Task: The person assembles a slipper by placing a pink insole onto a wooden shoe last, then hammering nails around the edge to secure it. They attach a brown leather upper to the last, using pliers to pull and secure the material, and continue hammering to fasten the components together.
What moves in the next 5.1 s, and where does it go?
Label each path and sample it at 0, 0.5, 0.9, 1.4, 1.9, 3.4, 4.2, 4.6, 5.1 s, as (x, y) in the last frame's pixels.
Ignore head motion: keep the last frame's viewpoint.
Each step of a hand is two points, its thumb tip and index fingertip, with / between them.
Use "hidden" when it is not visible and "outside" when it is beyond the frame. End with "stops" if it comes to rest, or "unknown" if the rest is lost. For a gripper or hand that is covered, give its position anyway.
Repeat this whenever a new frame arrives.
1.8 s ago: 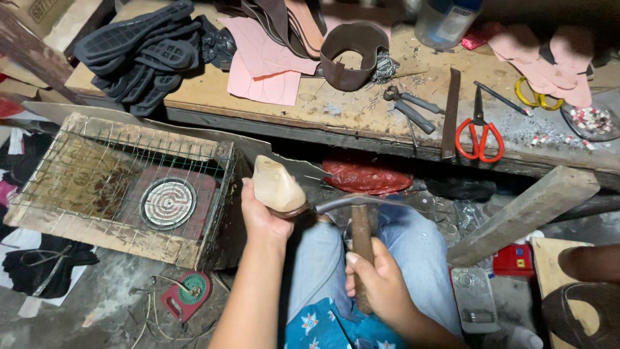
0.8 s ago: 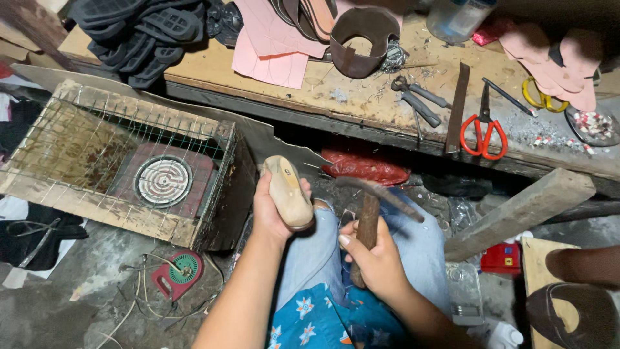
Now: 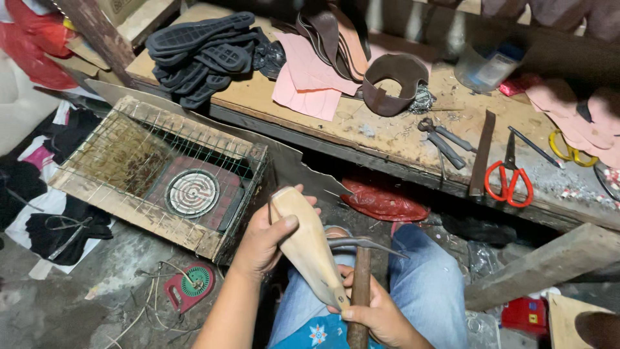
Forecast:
wooden shoe last with pink insole: (309, 247) (311, 257) (307, 257) (328, 261) (353, 280) (370, 265) (369, 269) stops
wooden-handled cobbler's hammer: (361, 281) (354, 283) (353, 283) (428, 178) (396, 230) (448, 292) (505, 168) (516, 187) (516, 187)
left hand: (292, 220)/(301, 193) (308, 250)/(318, 211) (300, 246)/(316, 215) (330, 248)/(345, 220) (374, 272)/(389, 243) (410, 309)/(425, 286) (409, 311)/(426, 287) (411, 314)/(428, 291) (428, 291)/(432, 283)
right hand: (344, 310)/(344, 279) (338, 316)/(333, 272) (338, 308)/(337, 269) (422, 197)/(433, 178) (381, 257)/(385, 225) (439, 306)/(441, 287) (498, 171)/(509, 153) (421, 143)/(417, 136) (413, 123)/(416, 124)

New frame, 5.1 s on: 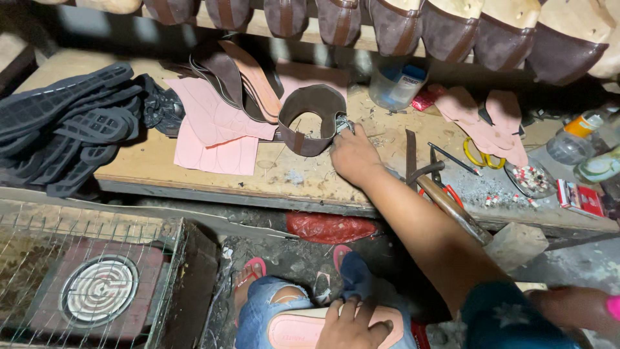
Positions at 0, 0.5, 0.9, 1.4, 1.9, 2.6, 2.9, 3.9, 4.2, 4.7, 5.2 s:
wooden-handled cobbler's hammer: (444, 199) (444, 199) (444, 199) (444, 199) (444, 199) (444, 199) (444, 199) outside outside outside outside
left hand: (388, 332)/(390, 320) (381, 348)/(389, 323) outside/(385, 327) (379, 342)/(378, 314) (378, 339)/(378, 317) (376, 337)/(376, 327) (377, 337)/(379, 330) (378, 336)/(378, 336) (379, 335)/(375, 332) outside/(376, 327) outside/(373, 326)
right hand: (337, 153)/(340, 152) (348, 145)/(354, 137) (388, 246)/(384, 238) (391, 328)/(387, 320) (390, 331)/(386, 324) (392, 346)/(381, 326) outside/(382, 328) outside outside outside outside

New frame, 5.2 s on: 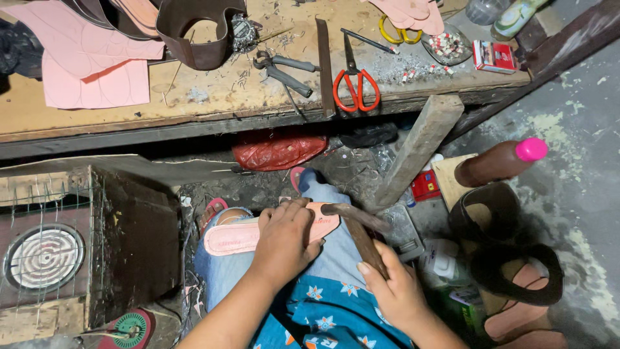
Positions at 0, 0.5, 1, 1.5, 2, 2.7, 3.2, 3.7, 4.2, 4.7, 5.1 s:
wooden shoe last with pink insole: (265, 233) (265, 232) (265, 229) (237, 232) (214, 257) (170, 253) (164, 250) (153, 253) (214, 215) (186, 253) (205, 273)
wooden-handled cobbler's hammer: (360, 239) (387, 255) (375, 189) (342, 79) (345, 69) (237, 208) (232, 223) (261, 198) (275, 206) (283, 201) (258, 198)
left hand: (319, 245)/(309, 218) (318, 246)/(309, 212) (314, 246)/(311, 207) (225, 224)/(260, 177) (200, 253)/(236, 201) (195, 238)/(163, 198) (181, 223)/(150, 191) (169, 233)/(147, 188) (129, 212)/(151, 174) (128, 242)/(201, 195) (173, 266)/(214, 219)
right hand: (364, 268)/(370, 243) (374, 277)/(373, 261) (374, 217)/(384, 183) (343, 99)/(353, 70) (344, 105)/(358, 80) (232, 250)/(223, 227) (230, 242)/(222, 208) (251, 227)/(252, 210) (255, 242)/(256, 213) (258, 231)/(259, 210) (238, 230)/(239, 202)

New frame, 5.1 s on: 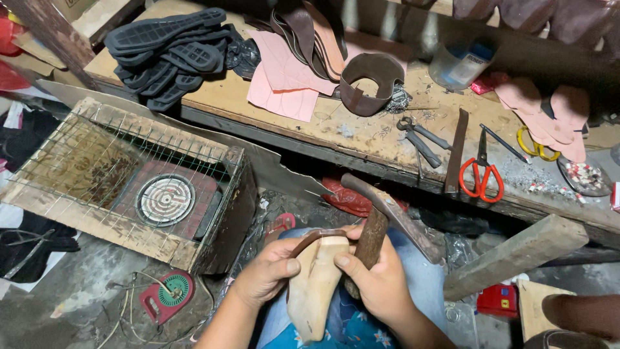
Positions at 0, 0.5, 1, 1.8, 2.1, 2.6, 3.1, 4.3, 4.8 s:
wooden shoe last with pink insole: (315, 283) (314, 299) (337, 248) (370, 277) (366, 266) (355, 272) (347, 266) (341, 264) (341, 264)
wooden-handled cobbler's hammer: (372, 240) (378, 252) (393, 207) (443, 146) (456, 156) stops
brown leather shoe upper: (370, 83) (370, 83) (370, 83) (370, 83) (372, 84) (336, 127) (267, 196) (154, 205) (154, 205)
left hand: (296, 264)/(327, 240) (322, 280)/(327, 251) (324, 286)/(315, 245) (334, 284)/(347, 259) (350, 265)/(357, 238) (305, 198)/(333, 214) (213, 229)/(225, 214) (121, 221)/(135, 218) (117, 227)/(133, 223)
right hand: (342, 259)/(350, 235) (344, 280)/(351, 252) (381, 219)/(392, 211) (423, 144)/(435, 125) (365, 114)/(373, 81) (349, 189)/(349, 178) (337, 242)/(334, 223) (338, 234)/(332, 233) (340, 234)/(333, 234)

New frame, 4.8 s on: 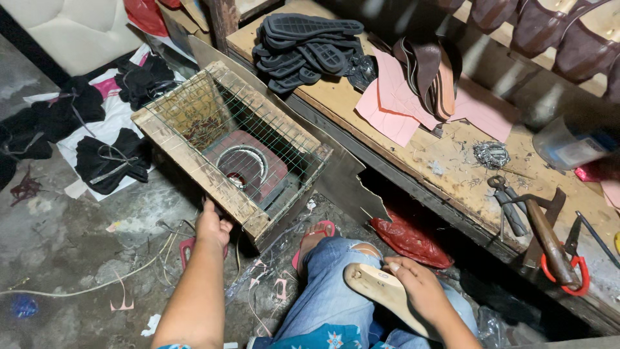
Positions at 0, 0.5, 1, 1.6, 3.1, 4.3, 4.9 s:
wooden shoe last with pink insole: (387, 294) (388, 295) (388, 296) (387, 296) (401, 308) (391, 297) (383, 303)
brown leather shoe upper: (240, 173) (239, 170) (245, 169) (242, 170) (381, 253) (405, 305) (397, 310)
left hand: (209, 180)/(219, 181) (205, 176)/(223, 172) (215, 170)/(236, 170) (209, 170)/(232, 170) (330, 217)/(340, 219) (350, 260)/(342, 244) (341, 271)/(336, 257)
right hand: (394, 265)/(385, 262) (395, 267)/(386, 264) (397, 269)/(388, 264) (396, 268)/(388, 264) (459, 268)/(425, 253) (470, 332)/(464, 331) (455, 338)/(452, 340)

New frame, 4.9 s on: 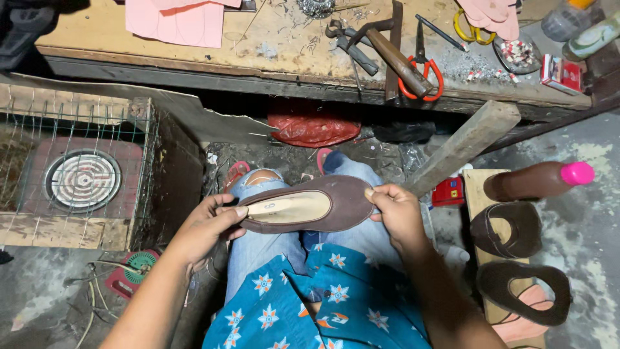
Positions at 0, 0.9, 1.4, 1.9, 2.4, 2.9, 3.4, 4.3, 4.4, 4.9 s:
wooden shoe last with pink insole: (298, 207) (333, 202) (333, 203) (331, 203) (339, 245) (319, 251) (277, 196) (238, 182) (239, 182) (232, 177)
brown leather shoe upper: (310, 205) (339, 200) (340, 200) (339, 201) (336, 226) (315, 230) (279, 200) (251, 192) (252, 193) (211, 165)
left hand: (241, 208)/(236, 197) (282, 201)/(278, 192) (277, 203)/(277, 193) (273, 212)/(274, 200) (318, 229)/(326, 215) (317, 170)/(315, 162) (251, 128)/(262, 136) (214, 124)/(237, 129) (214, 128)/(237, 132) (171, 124)/(161, 139)
right hand: (370, 191)/(369, 193) (401, 188)/(397, 189) (400, 188)/(396, 188) (400, 178)/(399, 179) (347, 143)/(346, 144) (308, 150)/(307, 150) (316, 156)/(309, 171) (290, 221)/(286, 226) (292, 221)/(287, 227) (276, 183)/(268, 152)

